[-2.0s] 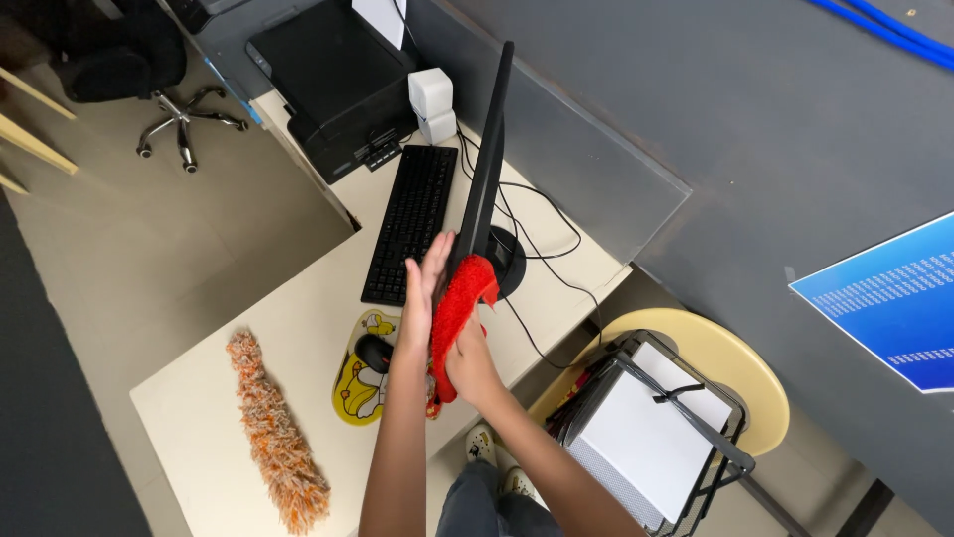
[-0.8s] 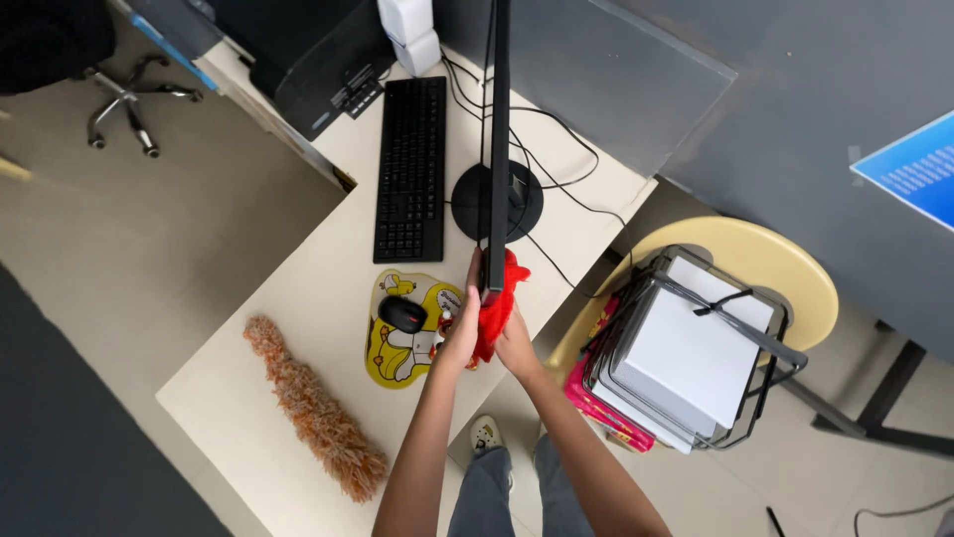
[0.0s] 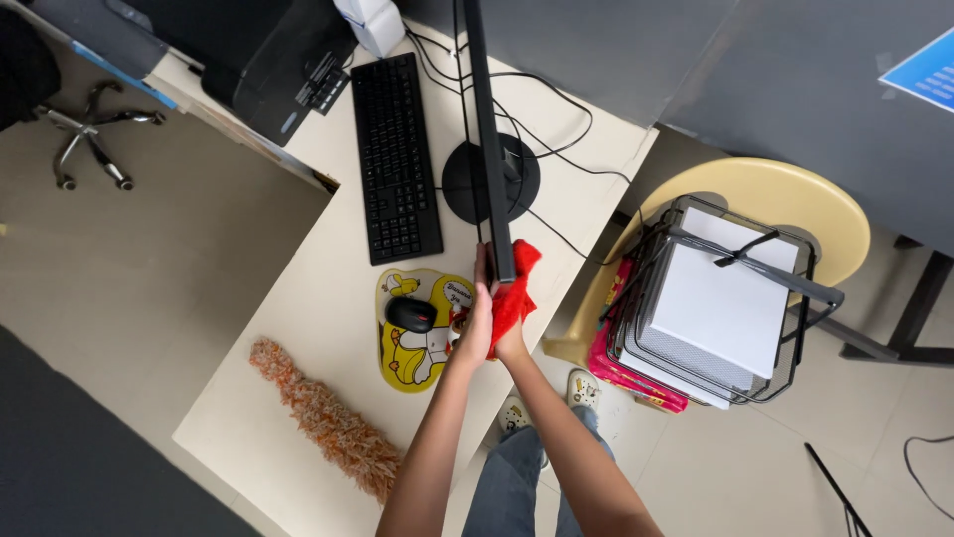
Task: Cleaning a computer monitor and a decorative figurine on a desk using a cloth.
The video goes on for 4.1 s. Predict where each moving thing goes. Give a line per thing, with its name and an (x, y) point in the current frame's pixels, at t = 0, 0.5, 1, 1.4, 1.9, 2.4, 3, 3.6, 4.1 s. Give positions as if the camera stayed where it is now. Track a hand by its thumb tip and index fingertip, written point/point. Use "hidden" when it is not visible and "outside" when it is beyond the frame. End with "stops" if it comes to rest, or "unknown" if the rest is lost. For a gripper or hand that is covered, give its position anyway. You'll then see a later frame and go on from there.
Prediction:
red cloth: (513, 298) (497, 311) (527, 256) (506, 219) (513, 285) (515, 232) (493, 190) (517, 248) (492, 120)
left hand: (475, 282)/(480, 248) (469, 287)/(472, 258) (521, 277)/(471, 223) (508, 284)/(474, 239) (506, 284)/(470, 236) (509, 287)/(476, 249) (508, 286)/(454, 248) (493, 218)/(473, 184) (493, 221)/(472, 192)
right hand: (491, 292)/(502, 271) (494, 265)/(480, 264) (501, 306)/(491, 287) (490, 235)/(493, 189) (496, 297)/(492, 273) (494, 232)/(519, 195) (495, 214)/(484, 193) (525, 288)/(503, 262) (484, 125)/(474, 102)

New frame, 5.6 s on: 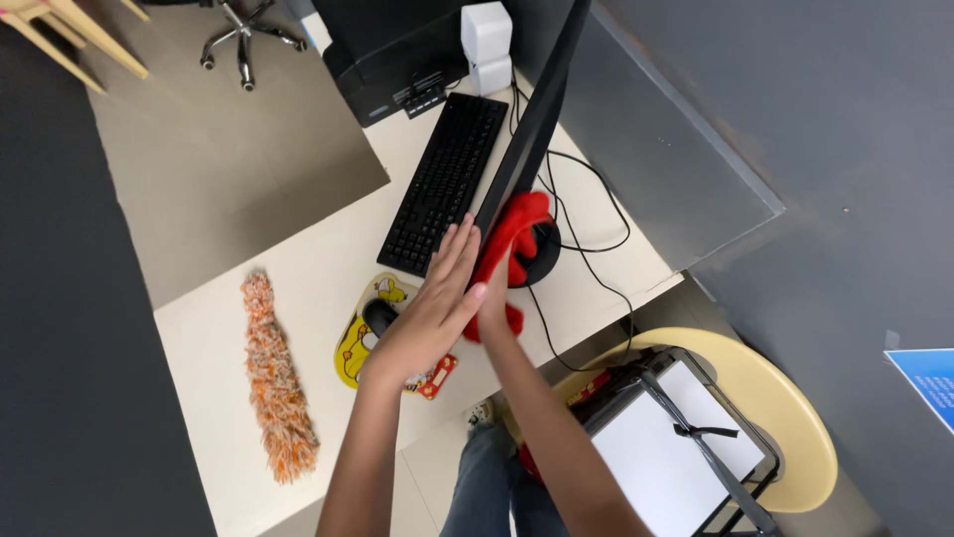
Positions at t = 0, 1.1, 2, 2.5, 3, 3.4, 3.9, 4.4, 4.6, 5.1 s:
red cloth: (511, 239) (541, 236) (560, 225) (557, 209) (562, 93) (554, 81) (511, 134) (529, 110) (526, 126) (531, 183)
left hand: (481, 283)/(473, 228) (518, 164)/(534, 106) (513, 172)/(531, 101) (513, 170)/(532, 100) (514, 175)/(534, 104) (503, 174)/(523, 104) (485, 140)/(478, 89) (478, 157)/(485, 79) (482, 160)/(486, 84) (504, 166)/(498, 94)
right hand: (489, 245)/(486, 226) (510, 268)/(507, 254) (560, 135)/(558, 120) (554, 156)/(551, 149) (552, 79)/(557, 48) (536, 102)/(550, 82) (474, 148)/(498, 114) (541, 42)/(545, 37) (538, 71)/(540, 66) (496, 196)/(518, 169)

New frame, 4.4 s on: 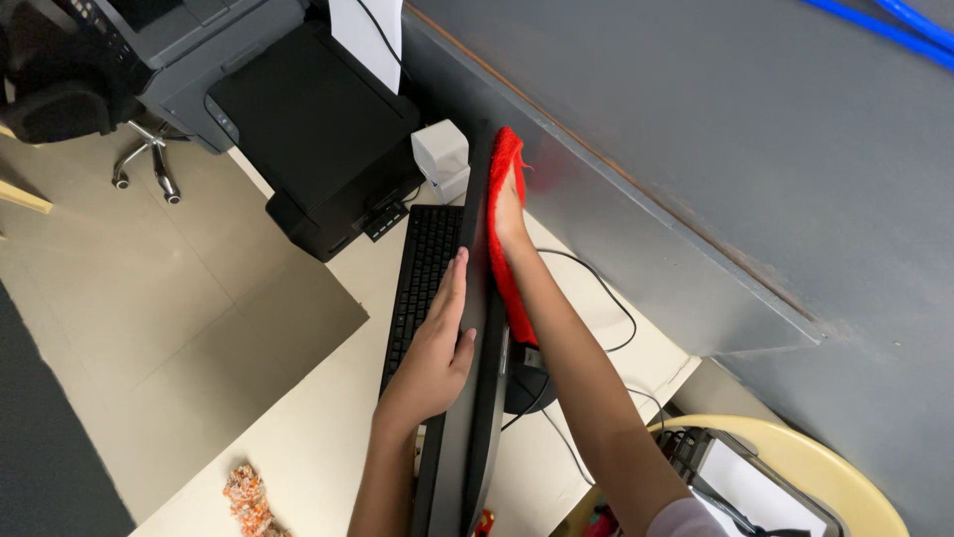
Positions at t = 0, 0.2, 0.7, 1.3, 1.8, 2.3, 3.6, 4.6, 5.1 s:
red cloth: (502, 224) (502, 239) (520, 301) (524, 265) (527, 287) (525, 268) (529, 354) (530, 444) (526, 426)
left hand: (470, 334)/(462, 253) (476, 338)/(464, 259) (502, 341)/(480, 268) (518, 327)/(505, 246) (520, 333)/(511, 248) (518, 331)/(507, 245) (513, 305)/(507, 230) (534, 506)/(515, 433) outside
right hand: (503, 160)/(503, 143) (505, 188)/(502, 171) (486, 325)/(502, 285) (514, 199)/(492, 202) (529, 239)/(500, 237) (519, 205)/(506, 200) (503, 359)/(518, 338) (511, 451)/(519, 430) (520, 431)/(505, 409)

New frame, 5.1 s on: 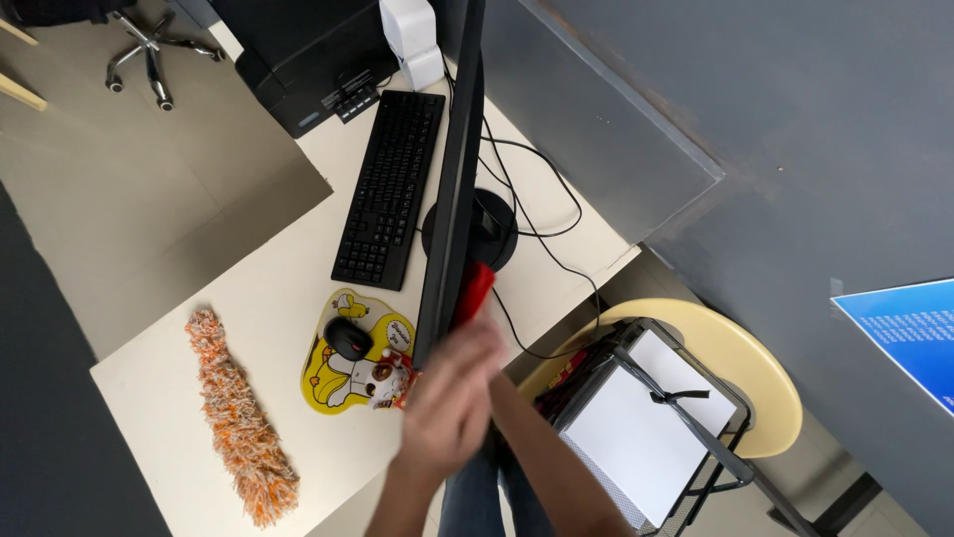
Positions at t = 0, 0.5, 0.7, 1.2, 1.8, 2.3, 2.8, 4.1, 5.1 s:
red cloth: (475, 291) (483, 269) (486, 265) (497, 256) (494, 291) (504, 284) (515, 260) (523, 302) (538, 372)
thin black cable: (571, 270) (571, 270) (571, 270) (571, 270) (571, 270) (571, 270) (571, 270) (578, 270) (549, 285)
left hand: (480, 374)/(499, 347) (497, 326)/(497, 309) (501, 303)/(477, 278) (498, 310)/(484, 293) (485, 309)/(476, 286) (508, 316)/(489, 286) (507, 294)/(493, 265) (504, 291)/(513, 288) (491, 306)/(495, 312)
right hand: (468, 291)/(459, 279) (482, 220)/(487, 206) (482, 204)/(488, 195) (496, 277)/(503, 252) (488, 295)/(486, 286) (514, 305)/(513, 275) (522, 247)/(519, 230) (545, 264)/(541, 252) (553, 359)/(544, 352)

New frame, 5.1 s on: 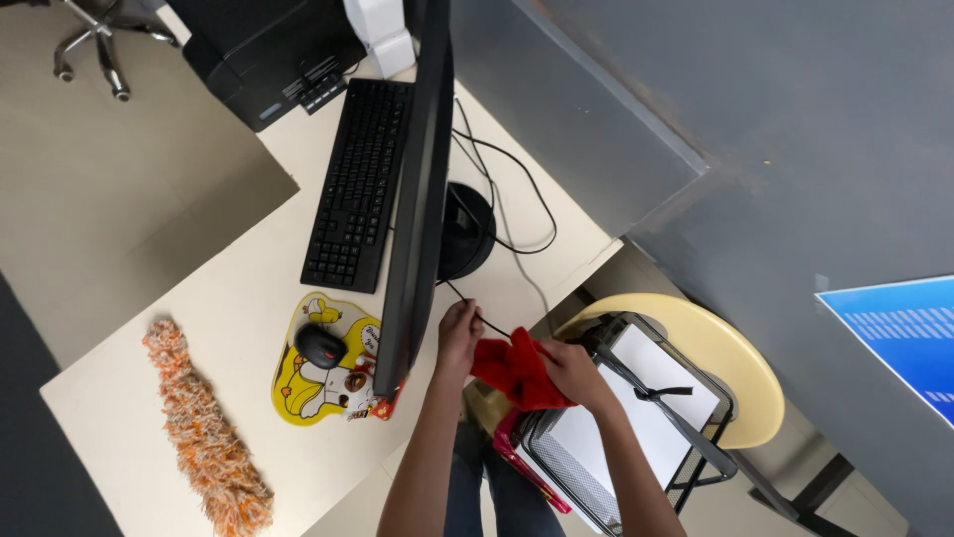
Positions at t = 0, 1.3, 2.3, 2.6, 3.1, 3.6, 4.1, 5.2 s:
red cloth: (522, 370) (558, 341) (543, 300) (527, 282) (518, 246) (536, 227) (547, 205) (523, 217)
thin black cable: (529, 279) (582, 269) (538, 251) (527, 218) (524, 251) (547, 269) stops
thick black monitor cable: (546, 206) (546, 206) (546, 206) (546, 206) (546, 206) (546, 206) (546, 206) (550, 170)
left hand: (473, 302)/(477, 308) (559, 336)/(561, 320) (549, 293)/(540, 296) (539, 307)/(530, 325) (545, 334)/(532, 342) (527, 269)/(519, 261) (484, 193)/(452, 195) (487, 206)/(477, 192)
right hand: (538, 356)/(528, 348) (569, 329)/(558, 327) (547, 270)/(533, 268) (532, 240)/(522, 240) (507, 173)/(500, 170) (545, 153)/(545, 157) (563, 165)/(552, 159) (495, 199)/(498, 195)

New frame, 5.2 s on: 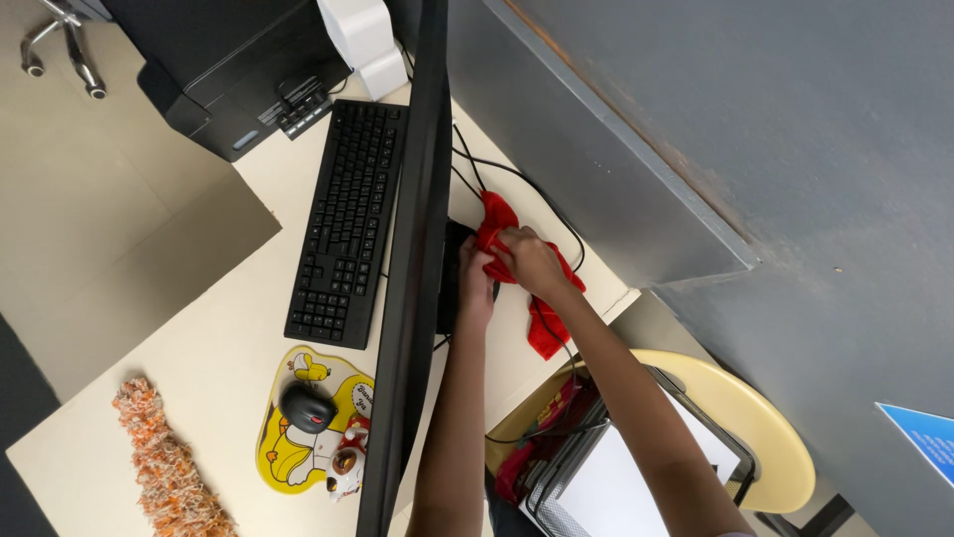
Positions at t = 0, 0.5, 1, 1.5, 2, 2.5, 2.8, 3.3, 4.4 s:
red cloth: (529, 276) (546, 286) (544, 283) (559, 277) (546, 303) (584, 311) (581, 308) (551, 297) (534, 262)
thick black monitor cable: (563, 221) (549, 201) (572, 225) (576, 228) (550, 219) (580, 255) (565, 249) (584, 245) (506, 182)
left hand: (489, 253)/(479, 233) (475, 242)/(489, 233) (494, 247)/(478, 240) (511, 259)/(507, 249) (477, 238)/(492, 233) (499, 253)/(489, 241) (560, 291)/(561, 277) (548, 302)/(544, 295) (522, 250)/(529, 253)
right hand: (498, 254)/(502, 249) (532, 246)/(532, 229) (509, 267)/(507, 237) (498, 259)/(497, 248) (527, 274)/(518, 252) (612, 315)/(603, 288) (599, 294)/(599, 279) (565, 286)/(552, 284) (517, 201)/(509, 201)

